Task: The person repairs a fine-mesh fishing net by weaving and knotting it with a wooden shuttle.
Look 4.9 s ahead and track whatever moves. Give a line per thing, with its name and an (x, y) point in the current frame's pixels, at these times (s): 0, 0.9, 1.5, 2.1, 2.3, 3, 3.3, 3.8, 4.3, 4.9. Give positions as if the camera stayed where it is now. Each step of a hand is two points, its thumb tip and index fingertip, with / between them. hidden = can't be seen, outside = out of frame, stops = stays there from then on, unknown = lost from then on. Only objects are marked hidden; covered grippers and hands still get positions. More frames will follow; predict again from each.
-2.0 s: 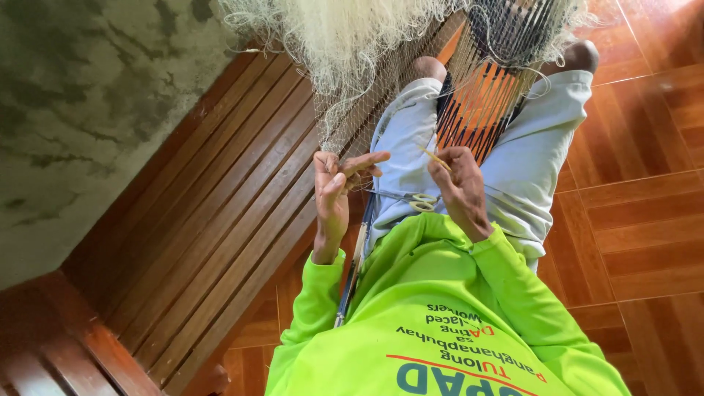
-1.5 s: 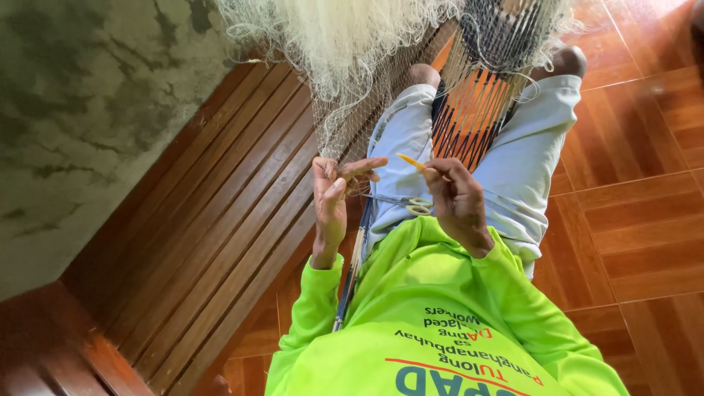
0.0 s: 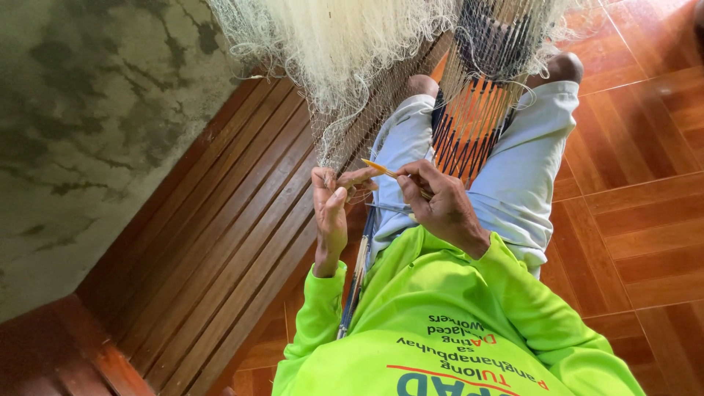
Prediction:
yellow wooden netting shuttle: (387, 172) (387, 168) (370, 166) (354, 168) (347, 158) (352, 151) (355, 152) (337, 172) (356, 203) (371, 214)
white fine-mesh fishing net: (341, 49) (340, 50) (344, 45) (347, 45) (339, 45) (344, 45) (342, 43) (339, 44) (349, 46) (364, 43)
left hand: (336, 190)/(334, 181) (338, 186)/(334, 179) (344, 186)/(343, 180) (331, 166)/(359, 162) (315, 158)/(354, 160) (321, 161)/(358, 158) (326, 164)/(351, 159) (328, 196)/(310, 154) (362, 245)/(366, 220) (374, 272)/(370, 225)
right hand: (402, 179)/(398, 178) (402, 176)/(395, 169) (396, 173)/(387, 146) (383, 164)/(367, 145) (413, 139)/(394, 117) (382, 176)/(380, 173) (393, 182)/(391, 181) (373, 181)/(370, 176) (373, 184)/(370, 180) (381, 194)/(382, 190)

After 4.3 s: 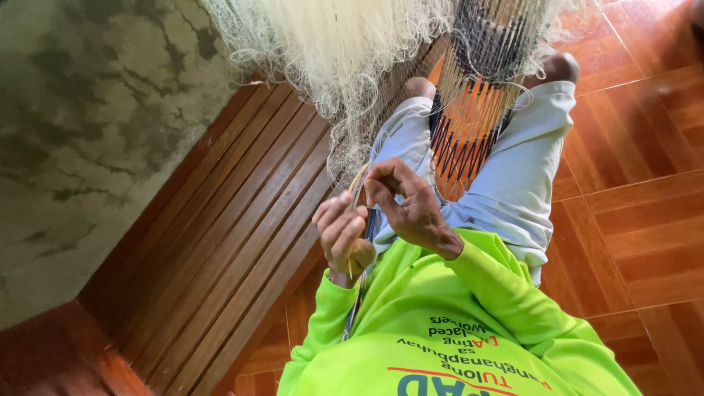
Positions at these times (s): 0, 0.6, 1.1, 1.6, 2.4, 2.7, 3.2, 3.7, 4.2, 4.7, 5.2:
yellow wooden netting shuttle: (352, 204) (367, 213) (357, 219) (351, 210) (331, 243) (329, 220) (317, 206) (314, 198) (312, 197) (309, 207) (342, 227)
white fine-mesh fishing net: (343, 49) (358, 46) (341, 51) (343, 60) (336, 64) (337, 66) (331, 67) (327, 73) (326, 72) (330, 68) (335, 63)
left hand: (359, 245)/(363, 220) (371, 271)/(366, 224) (361, 248)/(354, 213) (354, 221)/(348, 218) (330, 238)/(344, 221) (347, 194)/(357, 180) (352, 174)/(362, 175) (339, 168)/(352, 166) (331, 166)/(345, 161) (330, 179)/(345, 182) (376, 195)/(379, 186)
right hand: (369, 185)/(366, 182) (376, 194)/(378, 191) (373, 188)/(374, 186) (375, 195)/(376, 192) (369, 195)/(368, 193) (372, 197)/(371, 196) (377, 202)/(376, 206) (386, 198)/(384, 201) (392, 195)/(391, 198) (392, 195)/(394, 195) (382, 206)/(383, 205)

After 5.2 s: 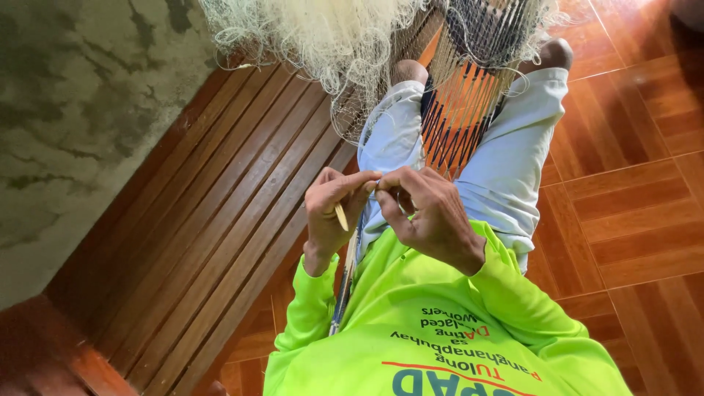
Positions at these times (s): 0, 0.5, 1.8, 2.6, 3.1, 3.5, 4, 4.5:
yellow wooden netting shuttle: (340, 215) (337, 219) (319, 199) (352, 210) (341, 213) (336, 191) (350, 193) (332, 208)
white fine-mesh fishing net: (333, 38) (339, 40) (339, 43) (341, 44) (345, 39) (344, 38) (351, 32) (351, 22)
left hand: (375, 181)/(378, 172) (371, 180)/(371, 173) (356, 178)/(362, 176) (371, 179)/(375, 175) (371, 184)/(373, 179) (372, 175)/(380, 180) (378, 176)/(381, 180) (360, 183)/(371, 193)
right hand: (381, 193)/(383, 192) (377, 182)/(381, 183) (376, 178)/(356, 167) (382, 177)/(380, 179) (372, 172)/(368, 175) (393, 179)/(371, 166) (388, 176)/(383, 167) (400, 161)/(391, 155)

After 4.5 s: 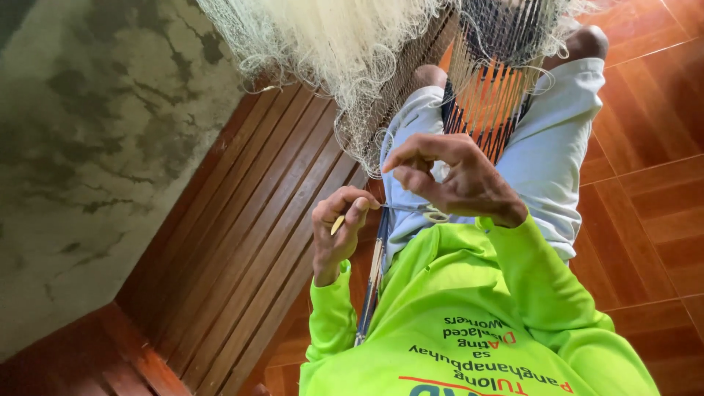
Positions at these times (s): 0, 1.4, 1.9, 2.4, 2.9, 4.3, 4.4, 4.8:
yellow wooden netting shuttle: (339, 223) (338, 212) (351, 214) (341, 219) (341, 217) (352, 219) (353, 219) (364, 222)
white fine-mesh fishing net: (338, 47) (338, 56) (342, 58) stops
left hand: (364, 198)/(376, 206) (358, 192)/(373, 195) (380, 196)/(384, 208) (364, 195)/(376, 203) (368, 194)/(376, 206) (373, 199)/(384, 207) (373, 200)/(384, 208) (385, 198)/(389, 206)
right hand: (398, 175)/(387, 170) (390, 195)/(369, 183) (386, 189)/(380, 187) (389, 187)/(383, 177) (383, 189)/(373, 189) (392, 187)/(386, 175) (393, 190)/(385, 185) (392, 188)/(392, 187)

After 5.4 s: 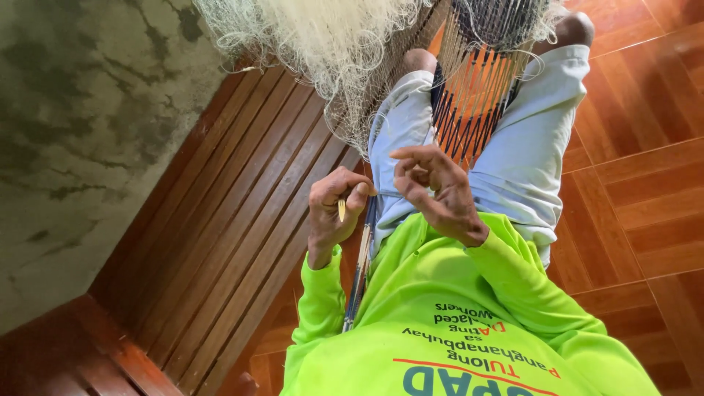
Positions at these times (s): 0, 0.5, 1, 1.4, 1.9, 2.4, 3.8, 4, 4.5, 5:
yellow wooden netting shuttle: (342, 208) (345, 209) (362, 220) (350, 219) (337, 230) hidden (416, 133) (405, 125) (434, 151) (441, 154)
white fine-mesh fishing net: (330, 42) (329, 42) (328, 27) (327, 23) (323, 27) (324, 34) (335, 22) (331, 17) (318, 12) (327, 15)
left hand: (364, 184)/(374, 191) (368, 183)/(375, 191) (381, 188)/(389, 190) (362, 188)/(374, 176) (348, 200)/(361, 185) (381, 200)/(342, 155) (331, 165)/(328, 159) (328, 179)/(331, 173) (291, 163)/(307, 162) (326, 164)/(337, 149)
right hand: (396, 182)/(393, 153) (381, 183)/(381, 177) (395, 186)/(393, 181) (383, 177)/(381, 174) (369, 155)/(366, 152) (369, 224)/(360, 195) (408, 139)/(379, 146) (383, 137)/(365, 143) (406, 135)/(392, 144) (417, 134)/(405, 141)

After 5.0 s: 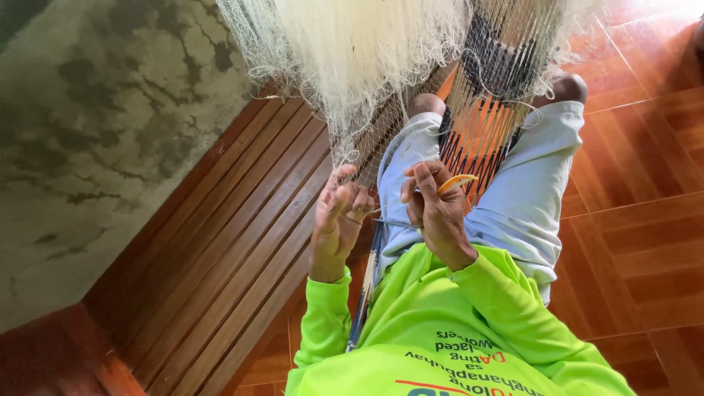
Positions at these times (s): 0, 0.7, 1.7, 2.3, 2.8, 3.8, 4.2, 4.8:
yellow wooden netting shuttle: (445, 186) (439, 182) (411, 263) (402, 275) (385, 273) (379, 199) (369, 208) (356, 191)
white fine-mesh fishing net: (350, 55) (345, 58) (341, 68) (338, 71) (342, 67) (342, 101) (340, 90) (326, 97)
small metal scissors: (398, 224) (398, 224) (398, 224) (398, 224) (398, 224) (398, 224) (404, 222) (431, 206)
left hand: (337, 187)/(348, 174) (321, 177)/(335, 179) (335, 183)/(336, 190) (376, 193)/(341, 192) (381, 194)/(349, 194) (367, 193)/(342, 199) (367, 193)/(342, 198) (350, 199)/(318, 199)
right hand: (424, 166)/(412, 172) (415, 170)/(403, 177) (384, 240)/(400, 257) (376, 250)/(401, 271) (369, 254)/(385, 271) (442, 254)/(431, 236) (416, 229)/(416, 225) (482, 228)/(477, 195)

